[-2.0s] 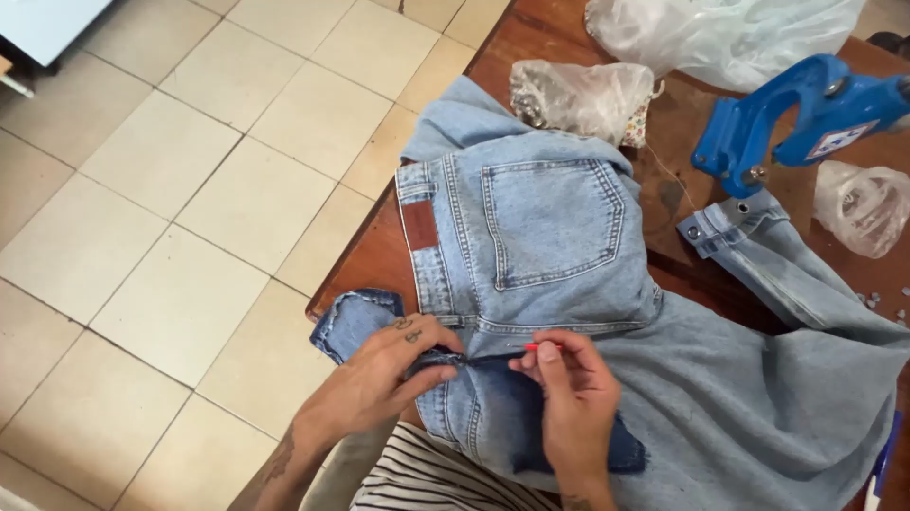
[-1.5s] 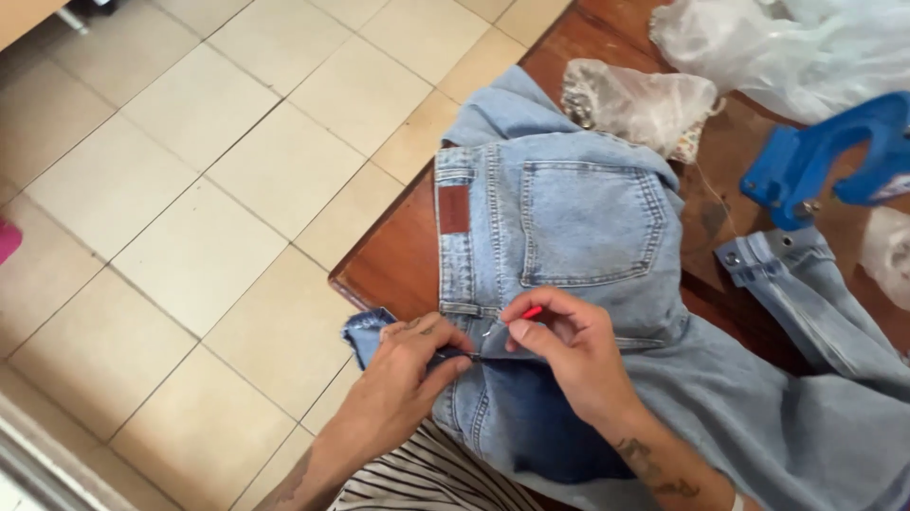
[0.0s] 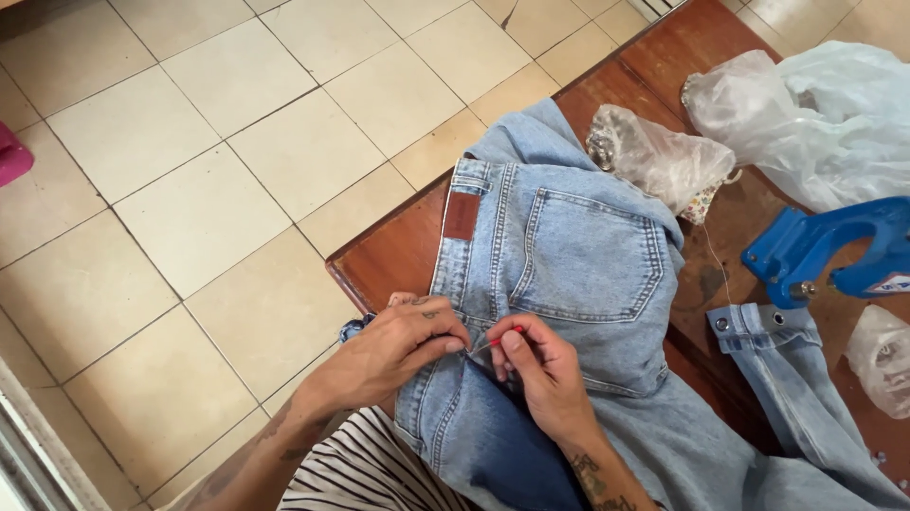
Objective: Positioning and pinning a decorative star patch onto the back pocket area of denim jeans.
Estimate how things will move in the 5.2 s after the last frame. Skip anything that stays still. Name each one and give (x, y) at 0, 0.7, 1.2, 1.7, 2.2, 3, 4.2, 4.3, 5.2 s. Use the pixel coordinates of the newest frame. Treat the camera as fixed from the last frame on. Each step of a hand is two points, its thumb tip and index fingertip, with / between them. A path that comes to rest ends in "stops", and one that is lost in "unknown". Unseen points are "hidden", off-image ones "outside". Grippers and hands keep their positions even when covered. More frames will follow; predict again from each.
light blue denim jeans: (614, 380) (611, 380) (610, 380) (616, 377) (616, 377) (616, 377) (627, 354) (636, 358) (628, 382)
red seam ripper: (508, 335) (505, 332) (469, 364) (544, 298) (530, 389) outside (721, 346) (672, 403) (673, 461)
denim pocket piece: (354, 329) (356, 325) (355, 326) (348, 319) (464, 368) outside outside stops
left hand: (463, 339)/(466, 353) (461, 340)/(456, 345) (459, 335)/(444, 347) (370, 262)/(378, 271) (454, 413)/(464, 404) unknown
right hand: (506, 335)/(489, 339) (505, 332)/(488, 337) (463, 363)/(456, 361) (553, 321)/(546, 293) (458, 453)/(511, 358) outside (721, 395)/(734, 351) (653, 467)/(683, 425) outside/(685, 470)

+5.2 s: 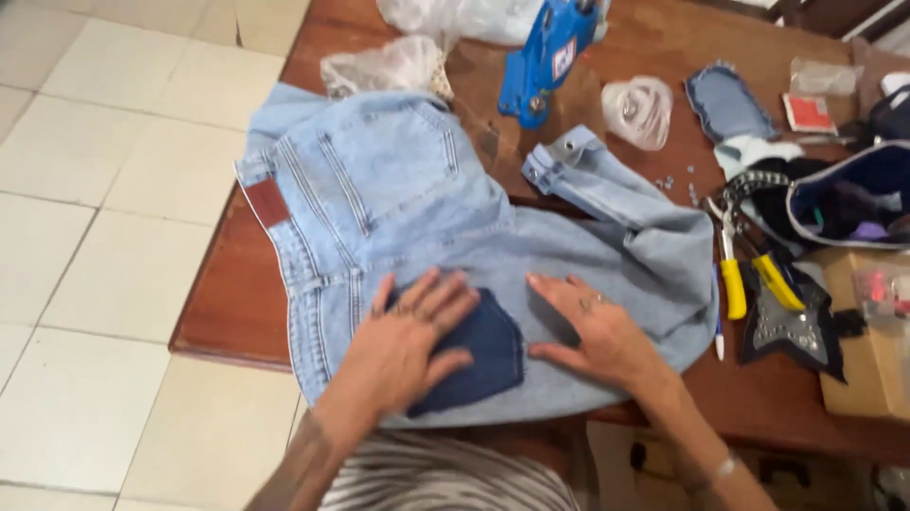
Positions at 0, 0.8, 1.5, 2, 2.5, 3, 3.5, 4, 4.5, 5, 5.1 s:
light blue denim jeans: (469, 248) (471, 228) stops
red seam ripper: (533, 278) (708, 142) (706, 149) stops
left hand: (472, 355)/(480, 290) (379, 382)/(378, 338) (499, 366)/(505, 316) (504, 378)/(506, 316) (502, 379)/(505, 316) (401, 338)/(374, 279) (402, 344)/(367, 279) (402, 343)/(366, 281) (401, 344)/(363, 280) (391, 344)/(358, 281) (395, 340)/(366, 279)
right hand: (535, 337)/(537, 277) (704, 145)/(715, 141) (485, 281)/(486, 277) (477, 280)/(473, 273) (492, 239)/(495, 241) (455, 271)/(458, 266) (432, 288)/(436, 284) (422, 286)/(421, 281) (395, 285)/(400, 281) (659, 323)/(665, 331) (703, 366)/(723, 387)

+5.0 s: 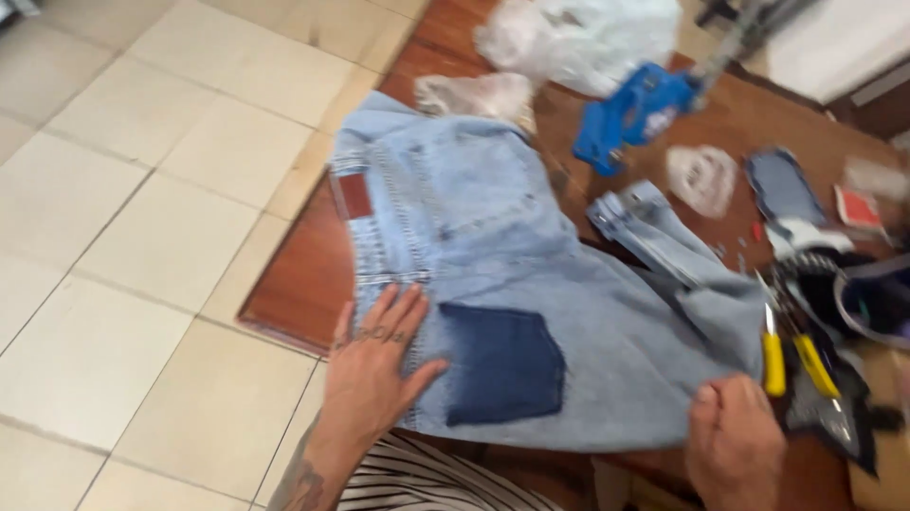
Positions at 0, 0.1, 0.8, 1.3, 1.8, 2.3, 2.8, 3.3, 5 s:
studded star patch: (828, 409) (828, 409) (828, 409) (828, 409) (828, 409) (828, 409) (828, 409) (828, 409) outside
left hand: (445, 363)/(425, 297) (451, 359)/(435, 297) (547, 397)/(556, 318) (556, 378)/(563, 295) (539, 387)/(553, 297) (511, 362)/(529, 314) (503, 378)/(531, 321) (437, 321)/(448, 274) (370, 362)/(388, 327)
right hand: (702, 389)/(706, 397) (738, 439)/(757, 464) (577, 380)/(576, 377) (635, 419)/(652, 402) (668, 384)/(659, 389) (537, 410)/(544, 395) (618, 454)/(628, 432) (603, 403)/(587, 393) outside

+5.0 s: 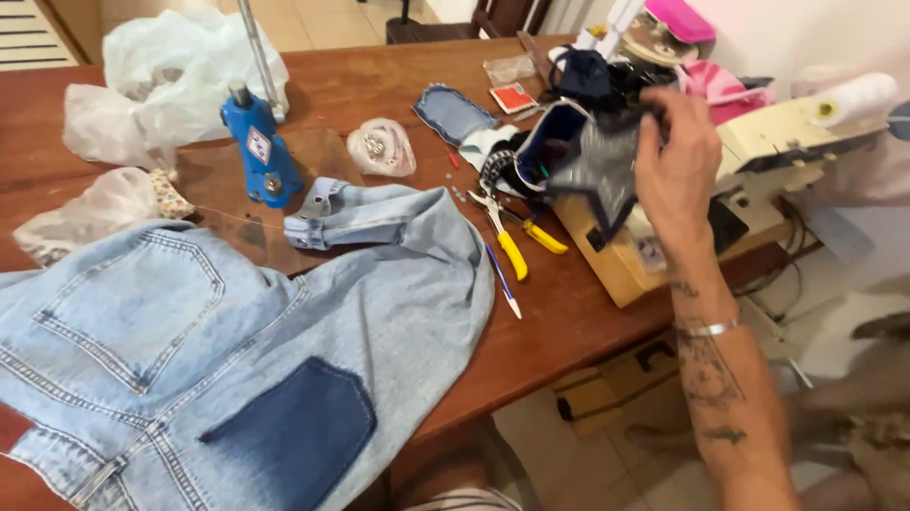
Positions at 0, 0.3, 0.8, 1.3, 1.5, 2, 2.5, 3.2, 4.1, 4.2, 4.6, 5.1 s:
studded star patch: (604, 168) (549, 266) outside (288, 415) (277, 433) (271, 448) (271, 445) (272, 443) (299, 424) (293, 428) (289, 424) (285, 429)
left hand: outside/(211, 473) outside/(207, 489) (307, 506)/(302, 492) (243, 448)/(218, 440) (224, 465)/(198, 456) (216, 435)/(198, 409) (215, 419)/(188, 389) (242, 490)/(232, 423) (246, 507)/(224, 471) outside/(253, 477) (214, 505)/(226, 480) (203, 510)/(200, 490)
right hand: (649, 119)/(645, 100) (520, 249)/(498, 239) (362, 461)/(347, 420) (315, 374)/(298, 329) (312, 378)/(299, 350) (327, 407)/(336, 380) (339, 407)/(343, 372) (392, 348)/(375, 309) (328, 380)/(336, 348) (331, 382)/(336, 355) (336, 388)/(344, 361) (331, 395)/(338, 368)

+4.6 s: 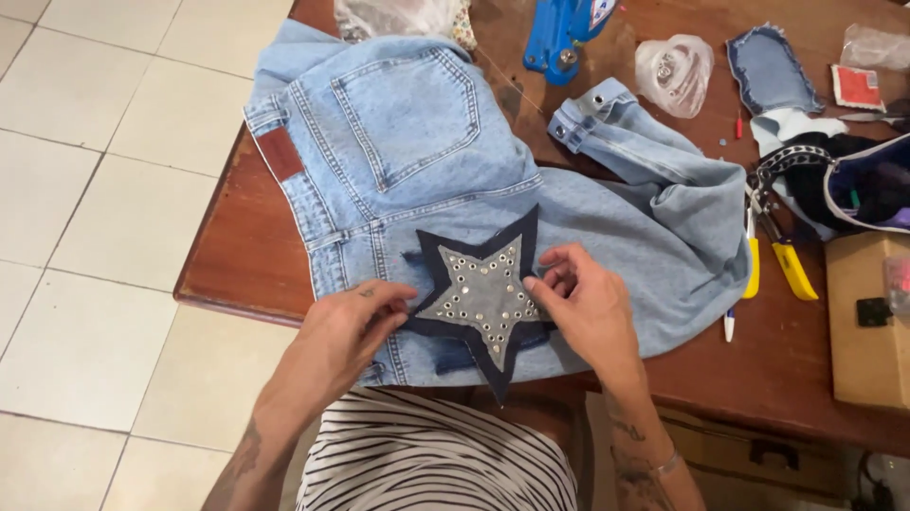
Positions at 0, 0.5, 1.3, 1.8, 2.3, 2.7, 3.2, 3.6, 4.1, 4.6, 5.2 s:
studded star patch: (483, 294) (476, 296) (482, 303) (487, 294) (476, 296) (472, 293) (472, 293) (484, 284) (485, 309) (455, 297) (474, 285)
left hand: (402, 317)/(418, 304) (385, 314)/(391, 298) (411, 309)/(407, 302) (428, 332)/(406, 332) (461, 320)/(458, 240) (217, 310)/(211, 310) (264, 342)/(258, 337) (426, 325)/(395, 299) (456, 369)/(445, 383) (370, 331)/(355, 326) (406, 313)/(395, 335)
right hand: (527, 289)/(544, 270) (522, 292)/(538, 274) (555, 274)/(558, 244) (533, 232)/(525, 212) (508, 351)/(509, 284) (520, 336)/(513, 269) (588, 261)/(590, 215) (532, 267)/(544, 248) (494, 245)/(490, 238) (504, 239)/(496, 217) (535, 284)/(549, 263)

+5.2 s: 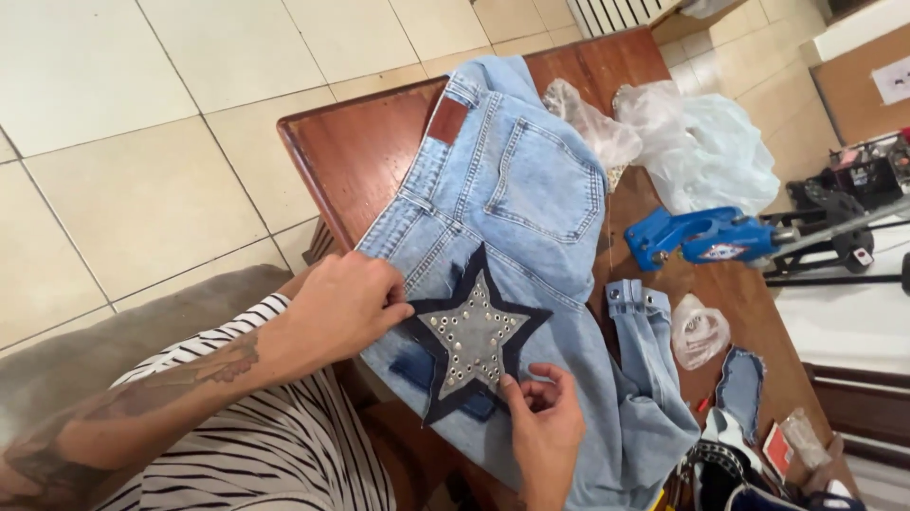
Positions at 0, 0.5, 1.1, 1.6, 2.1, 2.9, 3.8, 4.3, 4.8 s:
left hand: (414, 308)/(389, 315) (410, 308)/(381, 313) (416, 307)/(379, 310) (414, 307)/(379, 308) (404, 327)/(368, 330) (401, 330)/(366, 330) (412, 337)/(379, 338) (406, 347)/(368, 347) (405, 348)/(366, 348)
right hand: (507, 379)/(529, 374) (500, 388)/(524, 388) (499, 396)/(523, 402) (508, 384)/(532, 385) (512, 367)/(536, 367) (510, 371)/(533, 371) (518, 393)/(535, 387) (516, 398)/(534, 396) (517, 400)/(536, 399)

